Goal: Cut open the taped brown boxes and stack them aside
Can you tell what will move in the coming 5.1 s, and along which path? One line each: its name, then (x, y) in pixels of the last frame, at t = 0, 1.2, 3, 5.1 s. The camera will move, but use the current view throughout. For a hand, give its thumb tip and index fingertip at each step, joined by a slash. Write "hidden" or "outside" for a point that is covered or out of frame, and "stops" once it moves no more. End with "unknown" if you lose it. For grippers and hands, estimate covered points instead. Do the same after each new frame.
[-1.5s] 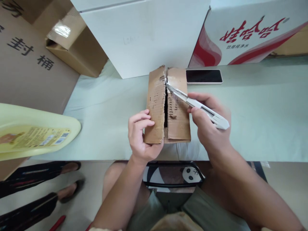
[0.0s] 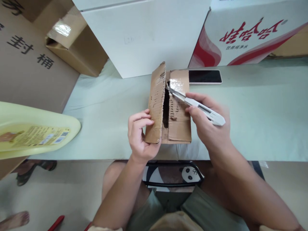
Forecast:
small brown cardboard box: (169, 106) hidden (168, 96) (189, 130)
white utility knife: (198, 106) (195, 115) hidden hidden
right hand: (188, 108)/(183, 99) (193, 118)/(192, 111) (205, 105)/(198, 106) (199, 104)/(203, 90)

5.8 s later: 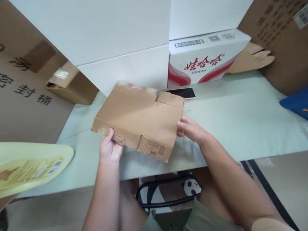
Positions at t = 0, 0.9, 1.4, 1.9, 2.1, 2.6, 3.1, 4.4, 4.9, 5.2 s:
small brown cardboard box: (140, 119) (272, 65) (228, 72) (216, 74) stops
small brown cardboard box: (73, 83) (73, 83) (73, 83) (73, 83) (73, 83) (73, 83) (74, 88) (88, 105) (150, 131) (154, 136)
left hand: (112, 126)/(112, 124) (132, 129)/(127, 130) (145, 132)/(143, 133) (134, 135)/(136, 137) (121, 133)/(127, 133) (83, 139)/(85, 142) (83, 140)/(82, 142) (51, 151)/(58, 149) (114, 125)/(116, 115) (127, 122)/(127, 112)
right hand: (176, 121)/(172, 123) (291, 96)/outside unknown

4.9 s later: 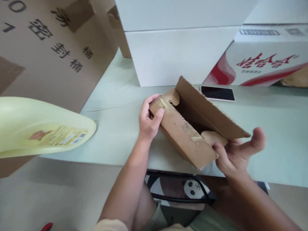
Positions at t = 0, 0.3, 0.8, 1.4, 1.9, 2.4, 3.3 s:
small brown cardboard box: (195, 125) (194, 131) (190, 129) (192, 128) (185, 104) (202, 124) (203, 139)
left hand: (162, 108)/(158, 98) (173, 109)/(168, 98) (170, 116)/(166, 99) (167, 115)/(171, 105) (140, 101)/(148, 102) (171, 116)/(181, 128) (184, 134)/(184, 118)
right hand: (215, 145)/(259, 130) (219, 159)/(216, 144) (214, 158)/(212, 142) (230, 159)/(228, 134) (220, 158)/(209, 133) (252, 163)/(229, 131) (226, 152)/(211, 139)

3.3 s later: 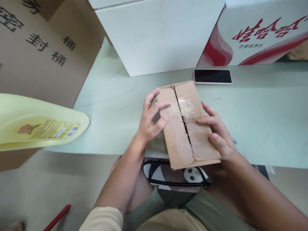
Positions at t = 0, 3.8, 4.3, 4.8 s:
small brown cardboard box: (188, 125) (190, 116) stops
left hand: (166, 121)/(169, 105) (168, 115)/(172, 97) stops

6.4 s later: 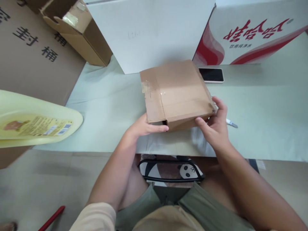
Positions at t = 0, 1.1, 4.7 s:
small brown cardboard box: (177, 95) (171, 89) (177, 133)
left hand: (168, 132)/(168, 116) (166, 116)/(160, 109) unknown
right hand: (195, 119)/(213, 95) (188, 115)/(199, 90) (203, 109)/(200, 111)

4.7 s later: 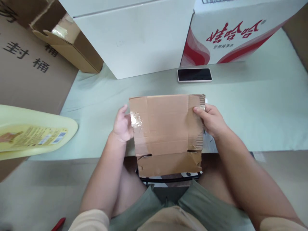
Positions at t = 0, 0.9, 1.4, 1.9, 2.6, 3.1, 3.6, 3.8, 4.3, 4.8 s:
small brown cardboard box: (167, 133) (155, 88) (201, 72) (257, 52) stops
small brown cardboard box: (70, 42) (70, 42) (70, 42) (70, 42) (70, 42) (95, 71) (128, 110) (144, 118) (159, 124) (155, 127)
right hand: (192, 109)/(191, 110) (182, 117)/(184, 119) unknown

